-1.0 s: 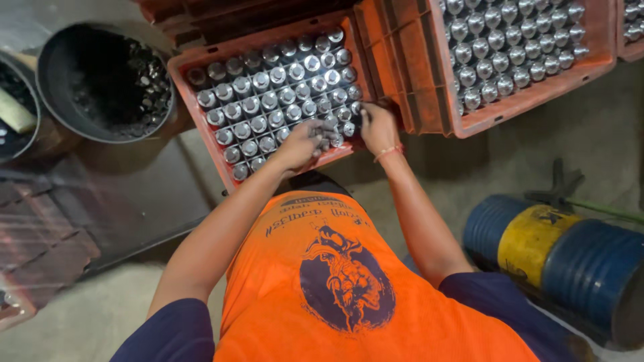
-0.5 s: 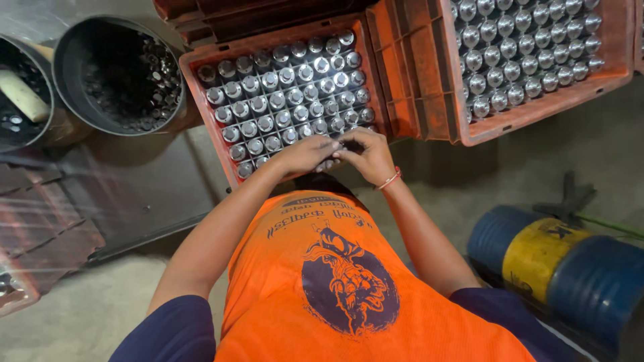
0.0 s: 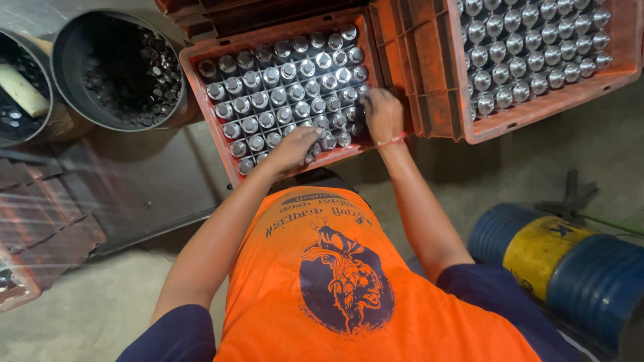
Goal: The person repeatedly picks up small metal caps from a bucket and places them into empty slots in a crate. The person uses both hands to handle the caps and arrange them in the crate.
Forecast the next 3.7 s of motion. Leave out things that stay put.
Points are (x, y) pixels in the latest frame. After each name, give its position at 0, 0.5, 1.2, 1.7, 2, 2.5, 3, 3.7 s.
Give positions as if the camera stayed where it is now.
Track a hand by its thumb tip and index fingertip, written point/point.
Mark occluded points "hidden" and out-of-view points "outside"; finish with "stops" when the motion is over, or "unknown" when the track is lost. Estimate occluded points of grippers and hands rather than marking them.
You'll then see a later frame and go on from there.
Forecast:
handful of small metal caps: (313, 150) (299, 154) (333, 167) (323, 155) (319, 144) (330, 148) (300, 142) (337, 166)
left hand: (322, 129)/(324, 146) (306, 134)/(312, 146) (350, 157)/(343, 172) (324, 147)/(333, 146) (328, 141)/(329, 142) (340, 155)/(331, 145) (303, 135)/(304, 132) (328, 172)/(342, 123)
right hand: (358, 95)/(362, 90) (372, 104)/(369, 86) (344, 167)/(347, 149) (359, 131)/(361, 128) (359, 147)/(360, 135) (350, 145)/(352, 140) (355, 142)/(353, 141) (332, 175)/(332, 162)

